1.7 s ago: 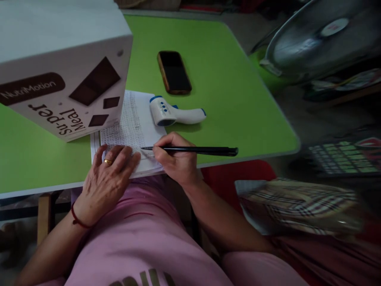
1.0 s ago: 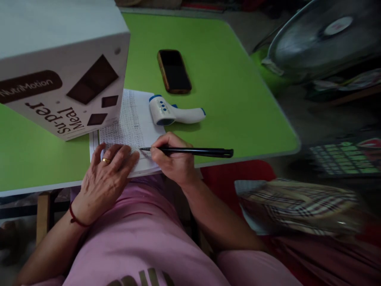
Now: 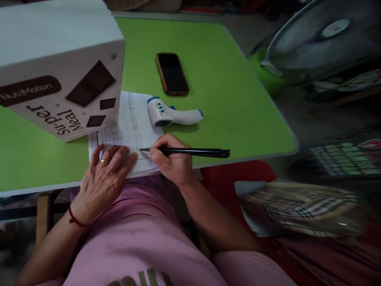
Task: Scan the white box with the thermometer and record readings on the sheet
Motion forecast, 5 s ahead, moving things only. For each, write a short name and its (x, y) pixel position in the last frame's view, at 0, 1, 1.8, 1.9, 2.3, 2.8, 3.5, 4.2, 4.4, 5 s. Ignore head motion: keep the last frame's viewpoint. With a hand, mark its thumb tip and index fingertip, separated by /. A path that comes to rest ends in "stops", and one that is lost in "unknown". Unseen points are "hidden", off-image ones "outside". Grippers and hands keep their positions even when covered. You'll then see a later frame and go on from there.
white NutriMotion Super Meal box: (63, 83) (63, 83) (63, 83) (63, 83) (63, 83) (63, 83) (71, 105) (78, 122) (80, 124) (80, 127)
white and blue infrared thermometer: (170, 114) (170, 114) (170, 114) (170, 114) (170, 114) (170, 114) (170, 114) (133, 137) (114, 136) (96, 147)
black pen: (185, 151) (189, 149) (191, 149) (189, 149) (188, 149) (189, 153) (143, 134) stops
right hand: (153, 148)/(155, 153) (157, 146)/(158, 152) (157, 146)/(159, 153) (157, 146)/(159, 152) (157, 146)/(158, 153) (162, 135)/(158, 132) (172, 125)/(161, 100) (112, 161)/(105, 148) (90, 148)/(97, 147) (67, 160)/(84, 156)

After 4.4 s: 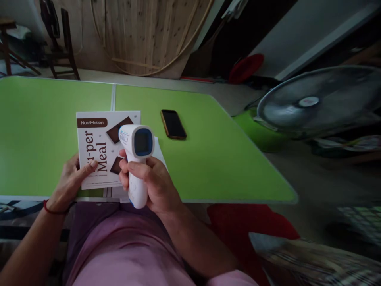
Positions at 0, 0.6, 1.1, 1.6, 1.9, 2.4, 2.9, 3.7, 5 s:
white NutriMotion Super Meal box: (109, 149) (110, 151) (110, 151) (110, 152) (109, 151) (109, 153) (98, 127) (106, 122) (106, 122)
white and blue infrared thermometer: (138, 160) (130, 164) (129, 165) (126, 165) (129, 164) (177, 143) (168, 147) (175, 149) (175, 149)
black pen: (152, 164) (152, 164) (152, 164) (152, 164) (152, 164) (152, 164) (152, 164) (166, 156) (186, 188)
left hand: (99, 162)/(100, 158) (99, 166)/(100, 158) (99, 166)/(100, 158) (99, 168)/(100, 158) (100, 166)/(99, 158) (99, 169)/(96, 160) (98, 150)/(90, 138) (105, 167)/(90, 148) (146, 198)/(146, 182)
right hand: (124, 164)/(123, 166) (114, 168)/(115, 170) (115, 167)/(114, 167) (111, 168)/(115, 174) (114, 167)/(117, 173) (168, 159)/(169, 143) (172, 154)/(166, 143) (167, 160)/(156, 149) (155, 181)/(155, 182)

